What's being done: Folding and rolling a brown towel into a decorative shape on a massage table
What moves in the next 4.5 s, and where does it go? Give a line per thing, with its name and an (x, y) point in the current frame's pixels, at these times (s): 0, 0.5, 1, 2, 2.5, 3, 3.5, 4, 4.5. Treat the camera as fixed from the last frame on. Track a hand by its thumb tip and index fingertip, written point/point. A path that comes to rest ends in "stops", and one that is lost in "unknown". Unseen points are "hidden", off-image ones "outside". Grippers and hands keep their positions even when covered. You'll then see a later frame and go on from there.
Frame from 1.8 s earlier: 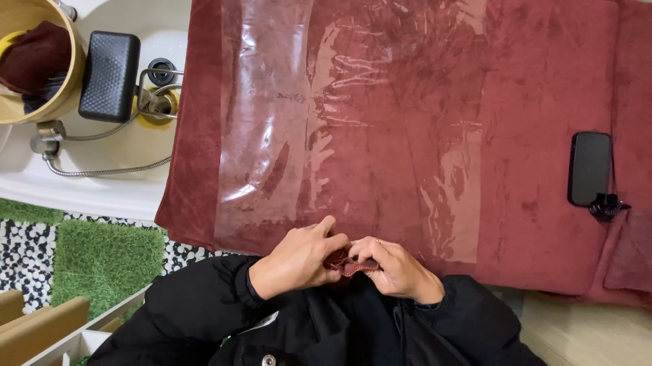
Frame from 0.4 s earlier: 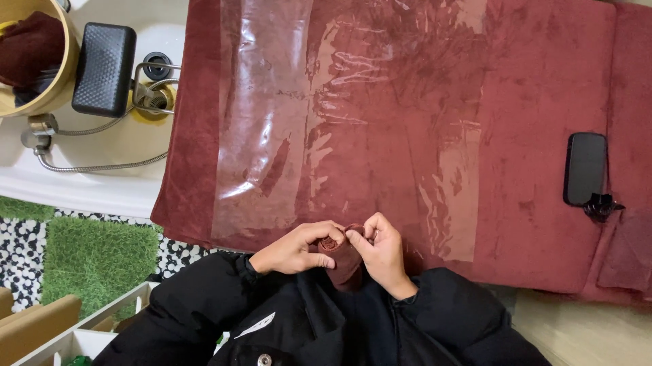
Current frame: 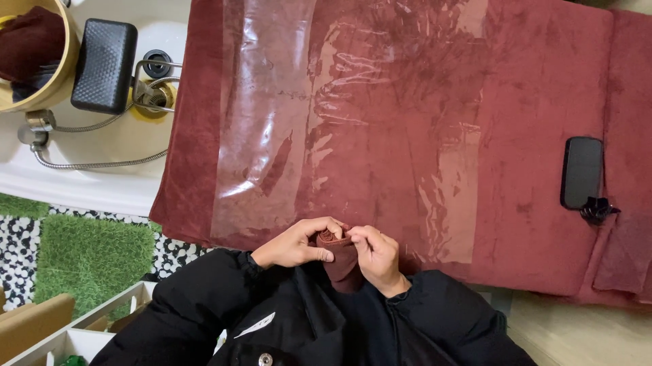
reddish-brown towel: (342, 259) (345, 264) (349, 265) (345, 260) (351, 263) (351, 263) (347, 238) (357, 231) (346, 234)
left hand: (336, 258)/(340, 240) (342, 263)/(348, 245) (349, 265)/(353, 246) (345, 250)/(353, 234) (350, 255)/(357, 241) (353, 255)/(360, 241) (364, 248)/(364, 213) (366, 257)/(362, 211) (359, 254)/(356, 203)
right hand: (354, 233)/(348, 233) (369, 250)/(353, 244) (371, 257)/(369, 256) (358, 251)/(356, 255) (366, 261)/(355, 262) (370, 267)/(370, 263) (359, 236)/(365, 247) (376, 252)/(401, 250) (360, 238)/(374, 243)

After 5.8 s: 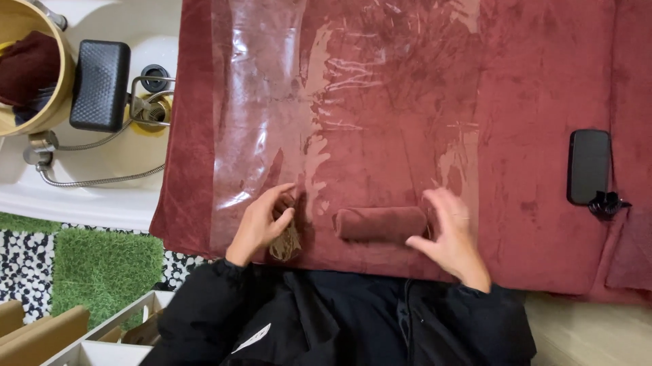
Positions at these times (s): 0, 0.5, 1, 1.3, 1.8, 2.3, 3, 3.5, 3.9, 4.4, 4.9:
reddish-brown towel: (380, 224) (395, 170) (327, 173) (315, 166) (285, 150) (434, 90) (434, 90) (542, 19) (373, 150) (342, 189) (319, 198)
left hand: (293, 213)/(296, 188) (299, 214)/(294, 191) (358, 231)/(350, 195) (332, 220)/(333, 193) (345, 223)/(337, 201) (346, 221)/(351, 196) (361, 210)/(360, 177) (360, 210)/(357, 175) (350, 193)/(339, 168) (347, 213)/(326, 177) (317, 215)/(305, 191)
right hand: (408, 244)/(422, 196) (390, 199)/(414, 161) (417, 243)/(418, 225) (463, 231)/(473, 219) (465, 230)/(476, 221) (546, 193)/(593, 183) (496, 111)/(543, 73) (533, 49)/(563, 24) (400, 165)/(396, 134) (361, 223)/(365, 191) (314, 234)/(335, 196)

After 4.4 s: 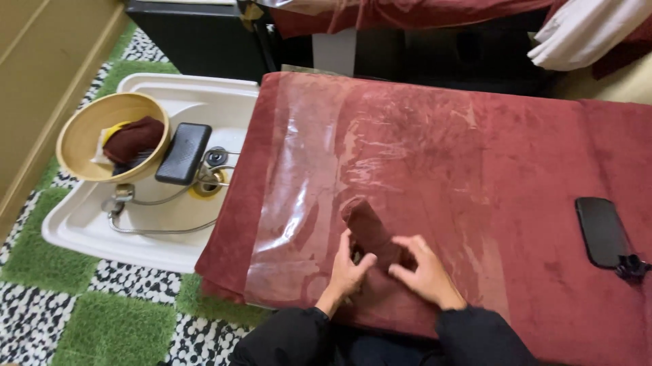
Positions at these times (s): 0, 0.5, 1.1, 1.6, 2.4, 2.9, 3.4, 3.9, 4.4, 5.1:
reddish-brown towel: (371, 235) (350, 243) (405, 144) (332, 201) (386, 215) (350, 248) (349, 263) (357, 247) (360, 249) (364, 243)
left hand: (376, 257)/(356, 226) (348, 258)/(336, 241) (334, 256)/(338, 237) (324, 238)/(319, 217) (365, 244)/(370, 216) (337, 232)/(347, 222) (323, 233)/(337, 226) (349, 236)/(333, 206) (329, 237)/(324, 210) (325, 240)/(316, 215)
right hand: (389, 270)/(391, 239) (345, 274)/(365, 240) (421, 197)/(435, 177) (353, 229)/(346, 215) (367, 235)/(380, 222) (362, 269)/(371, 244) (344, 288)/(361, 254) (365, 272)/(380, 249) (365, 275)/(382, 253) (422, 258)/(388, 265)

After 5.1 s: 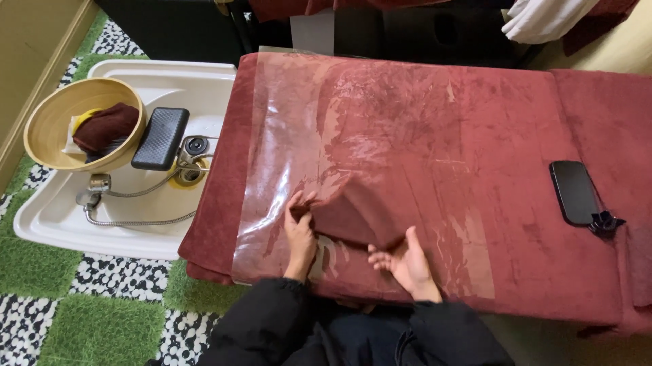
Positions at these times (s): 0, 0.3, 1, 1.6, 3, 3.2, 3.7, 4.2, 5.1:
reddish-brown towel: (352, 216) (345, 220) (402, 188) (332, 212) (328, 211) (326, 213) (330, 210) (336, 211) (327, 208)
left hand: (313, 215)/(302, 190) (293, 219)/(290, 201) (268, 226)/(264, 211) (186, 258)/(182, 252) (187, 264)/(177, 257) (188, 265)/(179, 258) (188, 267)/(179, 258) (243, 250)/(235, 237) (290, 232)/(284, 233)
right hand: (409, 227)/(377, 237) (399, 239)/(406, 226) (490, 230)/(494, 219) (470, 227)/(476, 218) (414, 139)/(420, 126) (408, 131)/(415, 124) (418, 130)/(417, 124) (435, 122)/(435, 115) (349, 172)/(348, 145)

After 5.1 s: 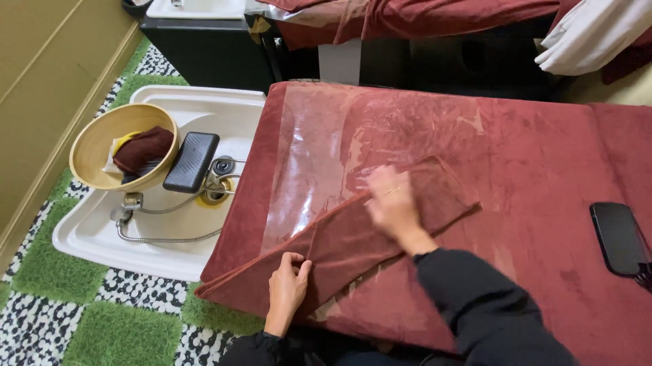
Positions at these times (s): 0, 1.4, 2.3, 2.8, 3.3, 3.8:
left hand: (308, 264)/(301, 264) (301, 293)/(290, 279) (319, 217)/(317, 209) (320, 218)/(319, 210) (324, 221)/(314, 210) (311, 275)/(301, 250)
right hand: (371, 205)/(370, 178) (408, 192)/(407, 169) (344, 233)/(343, 208) (412, 173)/(421, 153) (376, 241)/(377, 212) (441, 202)/(446, 179)

